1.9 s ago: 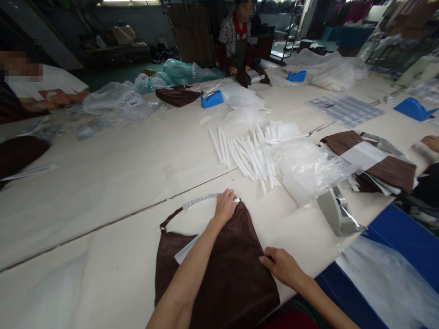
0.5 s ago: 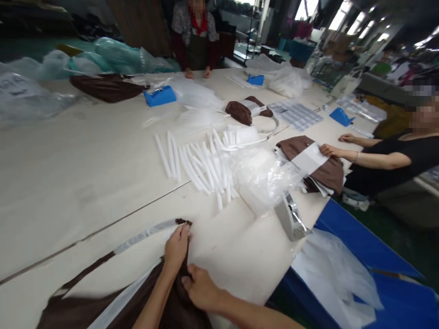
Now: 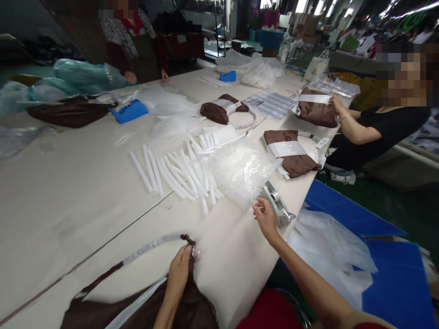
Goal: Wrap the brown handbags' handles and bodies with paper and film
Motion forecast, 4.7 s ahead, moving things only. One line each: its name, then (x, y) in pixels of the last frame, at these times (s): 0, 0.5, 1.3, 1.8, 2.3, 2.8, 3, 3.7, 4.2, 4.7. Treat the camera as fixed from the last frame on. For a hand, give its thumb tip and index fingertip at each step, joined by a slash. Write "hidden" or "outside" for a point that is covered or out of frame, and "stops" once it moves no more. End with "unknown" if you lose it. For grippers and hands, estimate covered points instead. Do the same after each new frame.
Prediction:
brown handbag: (141, 313) (168, 277) outside outside outside outside outside outside outside outside
small white wrapping sheet: hidden hidden (202, 248) (187, 239) (182, 253) (177, 250) (170, 252) (172, 243) (165, 247) (160, 252)
left hand: (190, 244)/(193, 249) (190, 247)/(191, 247) (180, 257)/(185, 258) (173, 264)/(180, 263) (176, 261)/(183, 263) (182, 263)/(154, 263) (159, 263)/(149, 262) (171, 243)/(168, 245) (163, 248)/(161, 248) (159, 253)/(163, 254)
right hand: (255, 206)/(256, 202) (257, 200)/(255, 202) (211, 231)/(212, 226) (198, 233)/(199, 233) (181, 250)/(183, 252) (172, 260)/(178, 254) (173, 253)/(176, 245) (185, 228)/(184, 234) (174, 241)/(174, 241) (164, 243)/(172, 253)

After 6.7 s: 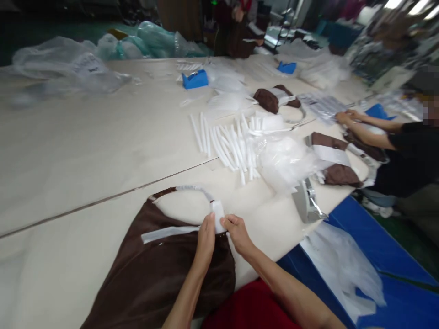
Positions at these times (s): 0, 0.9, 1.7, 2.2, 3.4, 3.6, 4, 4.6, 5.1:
brown handbag: (165, 270) (203, 236) (201, 246) (203, 258) (198, 252) (196, 248) stops
small white wrapping sheet: (218, 217) (236, 205) (238, 206) (240, 210) (235, 216) (232, 215) (233, 215) (233, 211) (235, 210)
piece of clear tape: hidden (325, 206) (326, 227) (282, 220) (241, 220) (238, 218) stops
left hand: (216, 215)/(220, 218) (240, 209)/(237, 215) (243, 209)/(239, 215) (245, 213)/(243, 221) (239, 220)/(239, 225) (237, 219)/(236, 220) (237, 217)/(236, 217) (236, 215)/(235, 212) (236, 214)/(234, 209)
right hand: (220, 219)/(223, 228) (324, 206)/(319, 207) (331, 219)/(329, 223) (290, 224)/(290, 230) (244, 223)/(245, 225) (240, 222)/(241, 224) (232, 217)/(234, 220) (242, 211)/(238, 220) (239, 216)/(239, 227)

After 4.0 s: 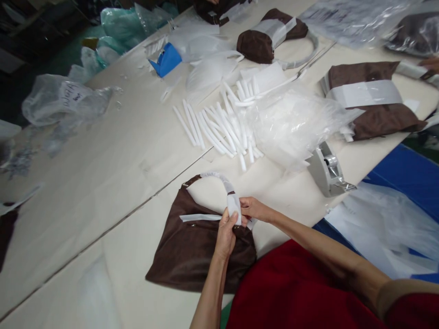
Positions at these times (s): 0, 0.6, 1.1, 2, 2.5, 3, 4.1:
small white wrapping sheet: (234, 208) (231, 206) (234, 204) (235, 205) (237, 211) (238, 213) (245, 209)
left hand: (237, 212)/(239, 209) (235, 210)/(236, 204) (235, 209)/(236, 201) (233, 196)/(238, 199) (235, 201)/(240, 206) (239, 200)/(240, 206) (251, 204)/(245, 207)
right hand: (232, 213)/(237, 212) (239, 206)/(239, 213) (236, 213)/(242, 220) (237, 214)/(240, 216) (233, 202)/(240, 199) (236, 200)/(238, 203) (338, 174)/(338, 181)

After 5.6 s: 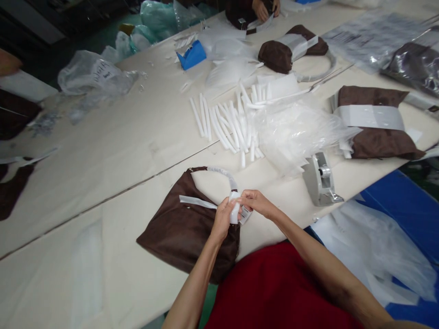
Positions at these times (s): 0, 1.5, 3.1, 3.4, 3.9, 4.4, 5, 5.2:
brown handbag: (194, 228) (192, 227) (223, 230) (213, 223) (241, 206) (238, 207) (236, 216) (230, 222)
small white wrapping sheet: hidden hidden hidden hidden hidden hidden (329, 161) (321, 176)
left hand: (236, 199)/(238, 206) (234, 196)/(237, 193) (172, 207)/(172, 203) (180, 187)/(188, 186) unknown
right hand: (237, 200)/(245, 205) (238, 193)/(237, 203) (228, 236)/(227, 221) (223, 234)/(222, 217) (224, 228)/(221, 213) (317, 155)/(311, 149) (353, 157)/(357, 159) (343, 173)/(349, 173)

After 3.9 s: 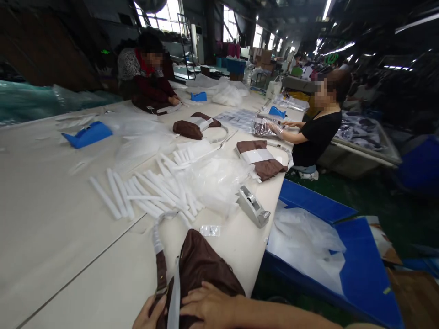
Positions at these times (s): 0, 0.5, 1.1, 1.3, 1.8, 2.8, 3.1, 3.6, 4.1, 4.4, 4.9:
brown handbag: (199, 283) (196, 290) (196, 304) (191, 321) outside outside outside outside outside outside outside
small white wrapping sheet: hidden hidden (252, 192) (253, 205) (193, 282) (206, 297) (206, 297) (206, 297) (206, 297) (203, 298) (205, 275)
right hand: outside/(173, 318) (243, 191)/(238, 188) (259, 185)/(262, 185) (258, 198)/(262, 196) (171, 262)/(173, 262) (193, 267)/(193, 258) (177, 228)/(177, 225) (169, 227)/(168, 229) (185, 243)/(188, 241) (207, 290)/(213, 265) (209, 274)/(209, 265)

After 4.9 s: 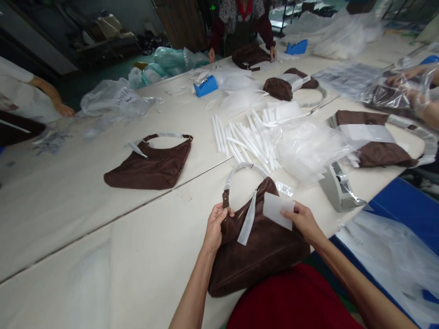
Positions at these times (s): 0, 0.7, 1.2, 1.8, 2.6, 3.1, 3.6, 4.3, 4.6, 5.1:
small white wrapping sheet: (279, 210) (240, 212) (232, 206) (228, 198) (222, 200) (231, 204) stops
left hand: (227, 208)/(227, 206) (237, 210)/(227, 205) (225, 202)/(228, 204) (230, 198)/(230, 195) (220, 194)/(223, 196) (231, 196)/(240, 199) (231, 196)/(240, 200) (235, 197)/(237, 204) (236, 196)/(240, 203) (234, 205)/(239, 206)
right hand: (281, 211)/(280, 206) (237, 206)/(235, 202) (231, 204)/(233, 198) (240, 204)/(238, 200) (225, 200)/(225, 204) (229, 205)/(228, 209) (231, 210)/(232, 215) (230, 218)/(230, 223) (233, 213)/(235, 223) (232, 212)/(234, 220)

